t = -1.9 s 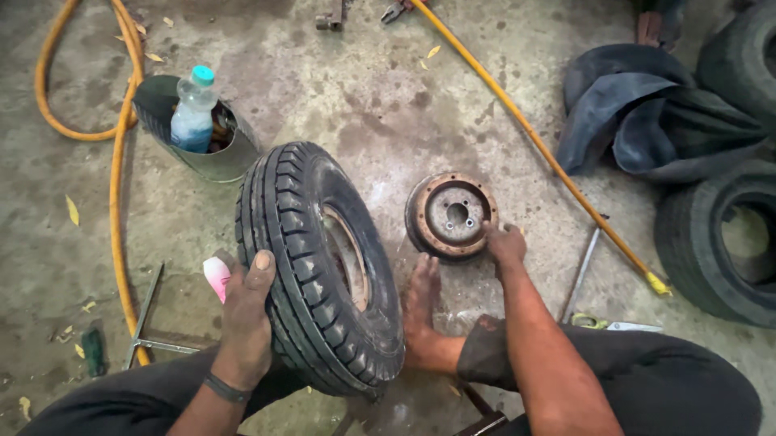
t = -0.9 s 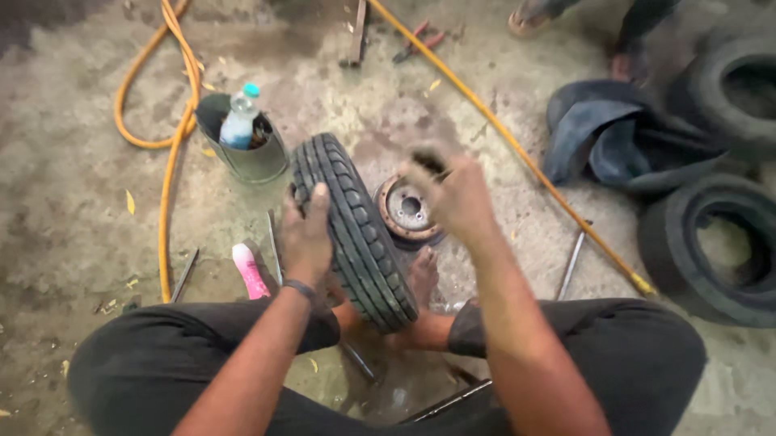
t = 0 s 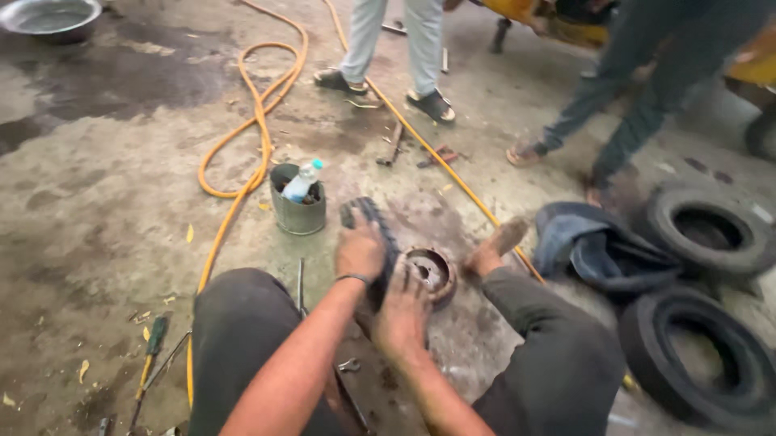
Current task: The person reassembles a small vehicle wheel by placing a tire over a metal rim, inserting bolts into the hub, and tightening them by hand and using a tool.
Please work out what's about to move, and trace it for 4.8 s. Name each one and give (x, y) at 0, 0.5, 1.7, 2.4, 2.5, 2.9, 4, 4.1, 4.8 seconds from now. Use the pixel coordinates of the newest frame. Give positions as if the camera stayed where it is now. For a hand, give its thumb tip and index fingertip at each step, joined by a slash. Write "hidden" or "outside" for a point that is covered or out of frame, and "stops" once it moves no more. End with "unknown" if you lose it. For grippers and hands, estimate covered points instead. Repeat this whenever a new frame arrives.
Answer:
black tire with cream rim half: (378, 254) (387, 273) (412, 277) (415, 282) (415, 282) (414, 282) (409, 282) (408, 282) (405, 287)
rusty metal rim half with hub: (426, 274) (426, 274) (426, 274) (426, 274) (426, 274) (426, 274) (426, 274) (426, 274) (409, 264)
left hand: (375, 226)/(352, 211) (389, 219)/(377, 224) (392, 240)/(371, 231) (393, 245)/(374, 237) (393, 245)/(373, 238) (392, 244)/(372, 239) (390, 243)/(373, 236) (390, 241)/(377, 236) (393, 300)/(399, 300)
right hand: (364, 310)/(409, 259) (419, 310)/(451, 251) (477, 295)/(479, 308) (478, 291)/(477, 307) (476, 292)/(472, 310) (476, 294)/(470, 313) (469, 292)/(478, 312) stops

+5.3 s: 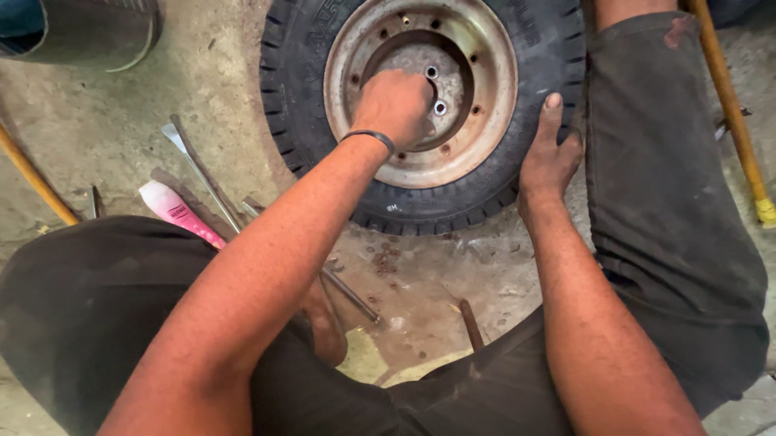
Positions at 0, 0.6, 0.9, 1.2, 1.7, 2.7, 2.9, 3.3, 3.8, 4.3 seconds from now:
black tire with cream rim half: (421, 87) (425, 91) (424, 88) (425, 83) (430, 83) (428, 84) (428, 81) (427, 83) (424, 87) (404, 69)
rusty metal rim half with hub: (423, 88) (424, 94) (422, 91) (421, 85) (425, 88) (418, 85) (419, 83) (419, 86) (418, 91) (396, 70)
left hand: (423, 121)/(415, 106) (410, 110)/(415, 110) (407, 112)/(415, 110) (414, 112)/(419, 108) (408, 111)/(418, 106) (408, 99)/(415, 98) (408, 98)/(415, 95) (408, 105)/(414, 101) (414, 109)/(418, 106) (409, 83)/(413, 75)
right hand: (552, 97)/(559, 115) (557, 104)/(572, 102) (555, 100)/(576, 103) (555, 98)/(574, 97) (561, 97)/(575, 100) (558, 88)/(553, 104) (558, 88)/(548, 105) (556, 89)/(546, 107) (562, 75)/(556, 77) (514, 153)/(530, 139)

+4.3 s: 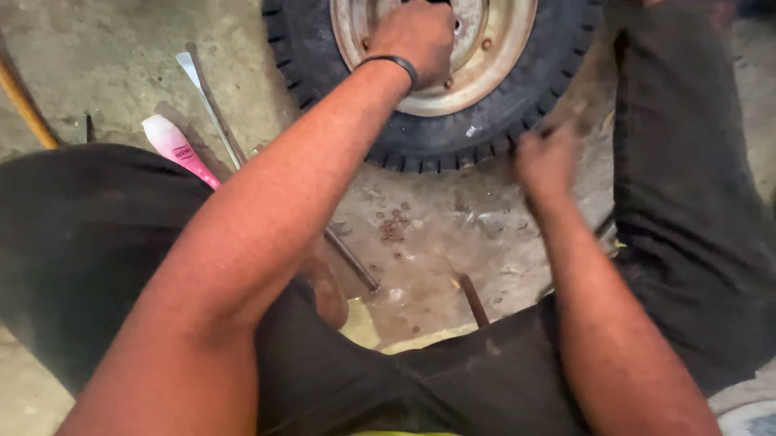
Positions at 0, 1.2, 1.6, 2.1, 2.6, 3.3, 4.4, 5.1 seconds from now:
black tire with cream rim half: (433, 27) (423, 12) (421, 16) (423, 13) (410, 11) (414, 9) stops
rusty metal rim half with hub: (436, 17) (419, 9) (417, 5) (420, 3) (412, 8) stops
left hand: (436, 42)/(441, 35) (425, 66)/(430, 46) (426, 63)/(430, 43) (427, 66)/(431, 43) (424, 75)/(426, 55) (424, 74)/(432, 58) (428, 62)/(431, 49) (428, 64)/(429, 50)
right hand: (529, 131)/(546, 119) (439, 84)/(445, 65) (436, 88)/(450, 57) (411, 229)/(407, 217) (404, 229)/(399, 219) (388, 232)/(396, 215) (441, 84)/(442, 70) (436, 83)/(448, 68)

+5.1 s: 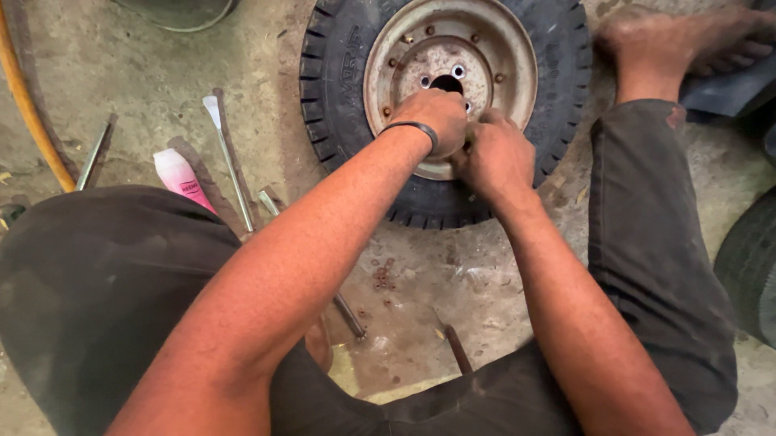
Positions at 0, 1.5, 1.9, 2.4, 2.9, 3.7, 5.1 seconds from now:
black tire with cream rim half: (447, 87) (420, 104) (429, 90) (440, 85) (437, 88) (438, 87) (448, 90)
rusty metal rim half with hub: (446, 90) (417, 90) (441, 78) (439, 79) (437, 80) (440, 91) (447, 92)
left hand: (451, 136)/(451, 123) (464, 92)/(458, 93) (452, 83)/(450, 85) (444, 109)/(446, 97) (443, 107)/(444, 105) (450, 113)/(452, 116) (454, 114)/(456, 116)
right hand: (457, 153)/(467, 141) (593, 146)/(602, 154) (415, 291)/(401, 273) (396, 285)/(394, 281) (405, 296)/(405, 287) (480, 135)/(477, 129) (478, 143)/(485, 140)

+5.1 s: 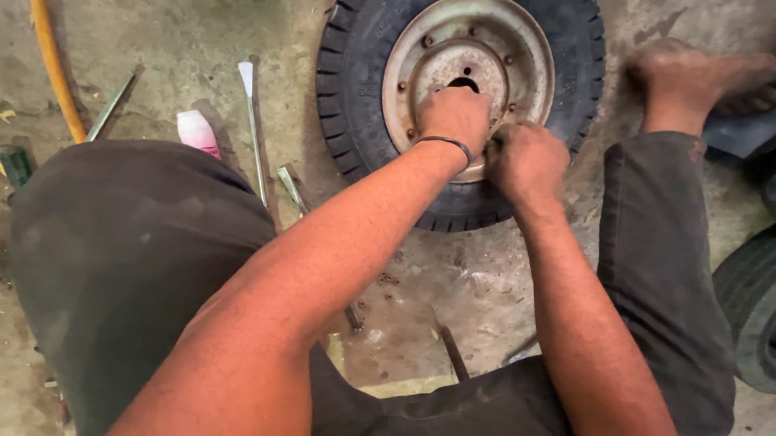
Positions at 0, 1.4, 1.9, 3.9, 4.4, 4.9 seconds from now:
black tire with cream rim half: (466, 88) (470, 90) (469, 89) (459, 137) stops
rusty metal rim half with hub: (463, 91) (465, 90) (466, 88) (458, 157) stops
left hand: (470, 112)/(471, 115) (475, 118)/(478, 115) (476, 113)/(478, 114) (479, 80)/(479, 62) (523, 54)/(523, 59) (508, 70)/(506, 75)
right hand: (491, 144)/(498, 142) (491, 139)/(505, 133) (493, 145)/(507, 134) (428, 271)/(429, 268) (416, 255)/(424, 250) (424, 261)/(423, 255)

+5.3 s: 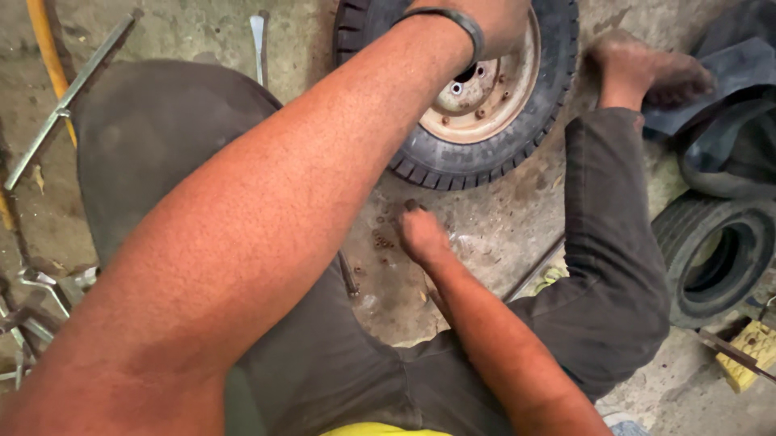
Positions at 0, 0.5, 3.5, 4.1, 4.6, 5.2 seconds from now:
left hand: (505, 24)/(505, 15) (520, 10)/outside (515, 40)/(519, 17) (523, 28)/(532, 8) (524, 22)/(530, 3) (519, 21)/outside
right hand: (400, 225)/(404, 223) (437, 167)/(447, 173) (394, 247)/(395, 236) (474, 139)/(472, 133) (455, 120)/(463, 111) (459, 114)/(465, 111)

